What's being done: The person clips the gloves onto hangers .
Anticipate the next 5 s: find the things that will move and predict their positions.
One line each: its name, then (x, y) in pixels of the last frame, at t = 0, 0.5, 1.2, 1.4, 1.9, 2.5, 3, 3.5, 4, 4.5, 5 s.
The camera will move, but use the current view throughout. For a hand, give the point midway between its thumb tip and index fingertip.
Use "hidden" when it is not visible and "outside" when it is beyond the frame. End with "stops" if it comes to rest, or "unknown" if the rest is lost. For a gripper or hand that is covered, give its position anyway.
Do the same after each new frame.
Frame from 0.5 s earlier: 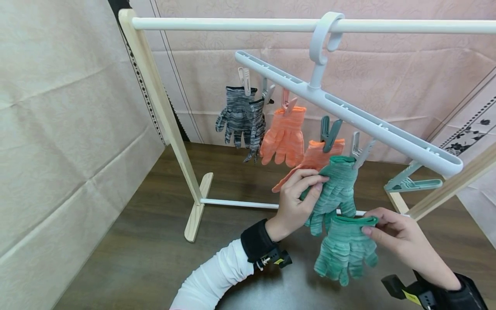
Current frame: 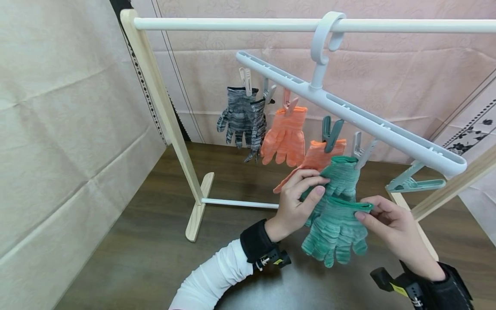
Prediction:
green knit glove: (336, 231) (324, 221) (321, 215) (324, 213) (328, 213) (330, 214) (333, 214) (334, 214) (334, 214) (338, 214) (340, 218)
left hand: (322, 185) (320, 190) (318, 190) (319, 190) (320, 191) (320, 192) (321, 193) (321, 193) (322, 194) (325, 195) (329, 199)
right hand: (356, 211) (346, 204) (346, 201) (357, 199) (391, 183) (418, 173) (417, 174) (420, 171) (419, 169) (415, 177) (412, 172)

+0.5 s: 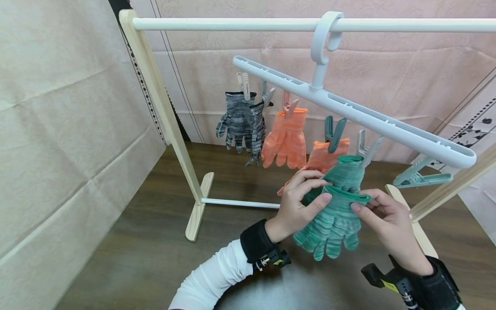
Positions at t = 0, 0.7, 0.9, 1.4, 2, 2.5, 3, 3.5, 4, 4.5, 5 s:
green knit glove: (332, 222) (328, 216) (331, 214) (336, 213) (337, 215) (340, 214) (341, 215) (342, 214) (345, 214) (348, 218) (356, 216)
left hand: (326, 190) (324, 191) (324, 191) (326, 192) (326, 193) (326, 194) (327, 194) (327, 194) (331, 196) (336, 200) (342, 200)
right hand: (353, 203) (352, 201) (364, 198) (397, 179) (425, 168) (425, 169) (427, 166) (426, 165) (423, 173) (419, 168) (420, 165)

